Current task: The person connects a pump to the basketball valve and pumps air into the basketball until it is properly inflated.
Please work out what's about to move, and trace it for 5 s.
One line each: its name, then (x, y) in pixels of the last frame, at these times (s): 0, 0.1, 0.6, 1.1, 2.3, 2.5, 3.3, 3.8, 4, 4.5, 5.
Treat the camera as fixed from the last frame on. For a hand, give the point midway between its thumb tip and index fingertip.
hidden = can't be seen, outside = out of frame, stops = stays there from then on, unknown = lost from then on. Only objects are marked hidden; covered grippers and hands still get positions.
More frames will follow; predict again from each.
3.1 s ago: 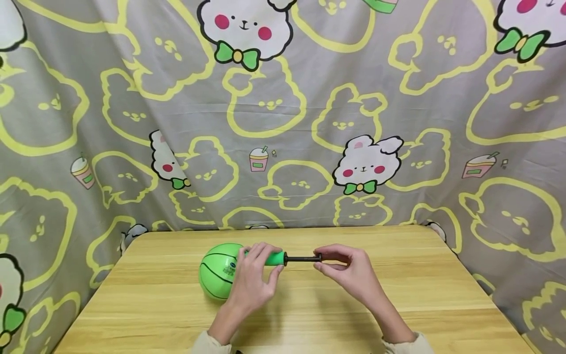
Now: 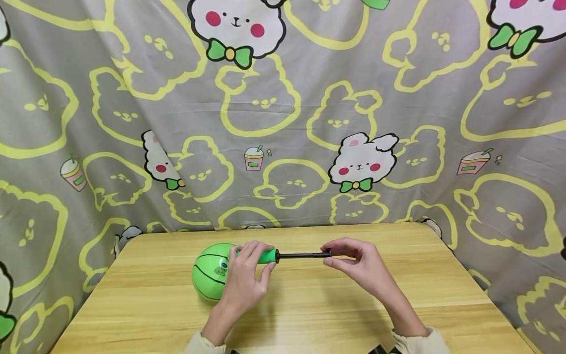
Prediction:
green and black hand pump: (271, 256) (271, 257) (278, 262) (286, 267) (269, 256) (271, 257) (286, 266) (281, 263) (277, 261) (270, 258) (276, 258)
left hand: (275, 259) (276, 259) (283, 264) (292, 271) (274, 258) (276, 260) (291, 270) (288, 267) (283, 264) (275, 261) (281, 261)
right hand: (325, 257) (324, 257) (310, 263) (300, 270) (323, 258) (320, 258) (301, 270) (303, 268) (310, 265) (327, 261) (320, 260)

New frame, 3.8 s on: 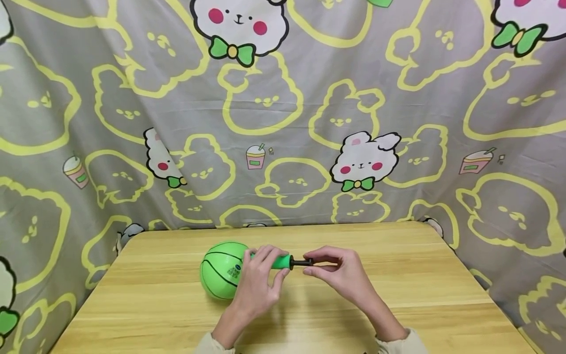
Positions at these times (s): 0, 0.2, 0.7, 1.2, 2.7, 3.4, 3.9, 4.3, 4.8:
green and black hand pump: (283, 262) (279, 259) (271, 256) (277, 257) (279, 257) (277, 257) (282, 260) (287, 265) (289, 264)
left hand: (290, 265) (285, 262) (276, 259) (283, 259) (285, 260) (282, 259) (289, 263) (294, 267) (295, 267)
right hand: (305, 266) (312, 263) (329, 260) (322, 258) (324, 262) (331, 258) (317, 263) (308, 267) (304, 267)

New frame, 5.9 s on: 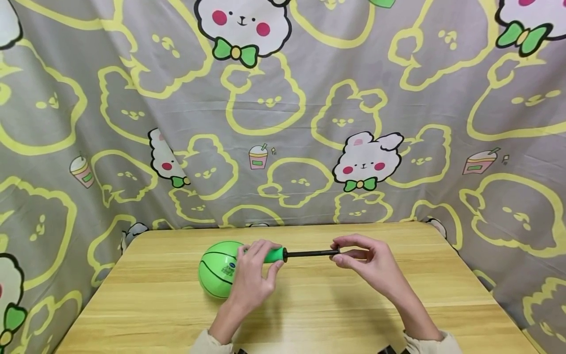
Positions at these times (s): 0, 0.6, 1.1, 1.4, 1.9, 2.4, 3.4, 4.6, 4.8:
green and black hand pump: (278, 255) (281, 257) (286, 262) (289, 264) (279, 256) (277, 254) (287, 263) (279, 257) (278, 256)
left hand: (283, 257) (287, 261) (293, 266) (296, 267) (285, 259) (282, 258) (294, 267) (286, 260) (283, 258)
right hand: (336, 253) (320, 257) (307, 265) (305, 267) (323, 260) (335, 258) (316, 265) (324, 261) (331, 260)

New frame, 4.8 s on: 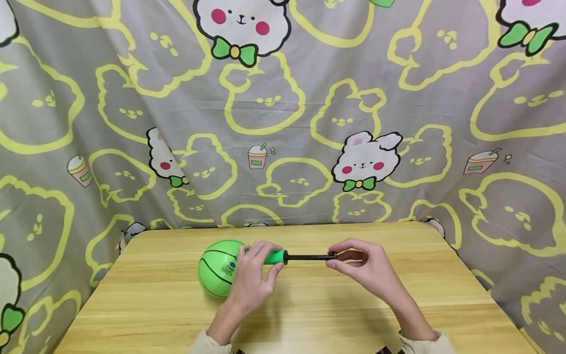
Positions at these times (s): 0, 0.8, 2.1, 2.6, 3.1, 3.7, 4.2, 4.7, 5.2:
green and black hand pump: (278, 257) (278, 257) (290, 266) (283, 262) (278, 257) (280, 259) (283, 261) (289, 266) (289, 264)
left hand: (283, 258) (284, 259) (297, 270) (291, 264) (283, 259) (285, 261) (289, 264) (295, 268) (296, 267)
right hand: (330, 261) (334, 260) (307, 271) (318, 267) (338, 262) (332, 259) (315, 262) (303, 268) (310, 270)

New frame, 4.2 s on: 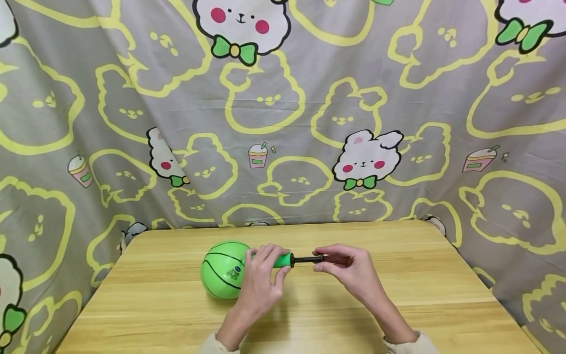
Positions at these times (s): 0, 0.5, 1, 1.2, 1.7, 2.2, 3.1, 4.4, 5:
right hand: (317, 261) (304, 267) (311, 268) (320, 266) (338, 260) (343, 258) (313, 269) (339, 259) (327, 262)

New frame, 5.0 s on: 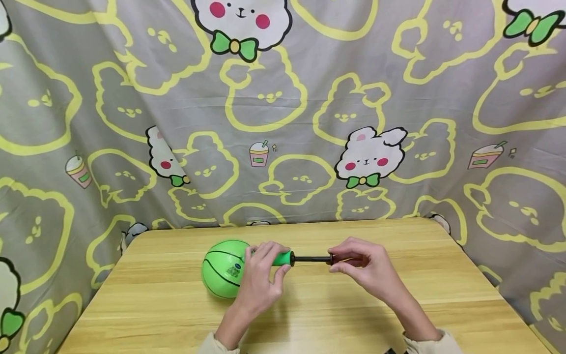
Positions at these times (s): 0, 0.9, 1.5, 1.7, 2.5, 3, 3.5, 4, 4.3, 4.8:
left hand: (291, 261) (297, 266) (286, 258) (286, 258) (298, 266) (301, 267) (292, 261) (290, 259) (292, 261) (299, 265)
right hand: (331, 262) (318, 268) (345, 259) (346, 259) (322, 267) (319, 270) (341, 264) (349, 261) (345, 264) (331, 268)

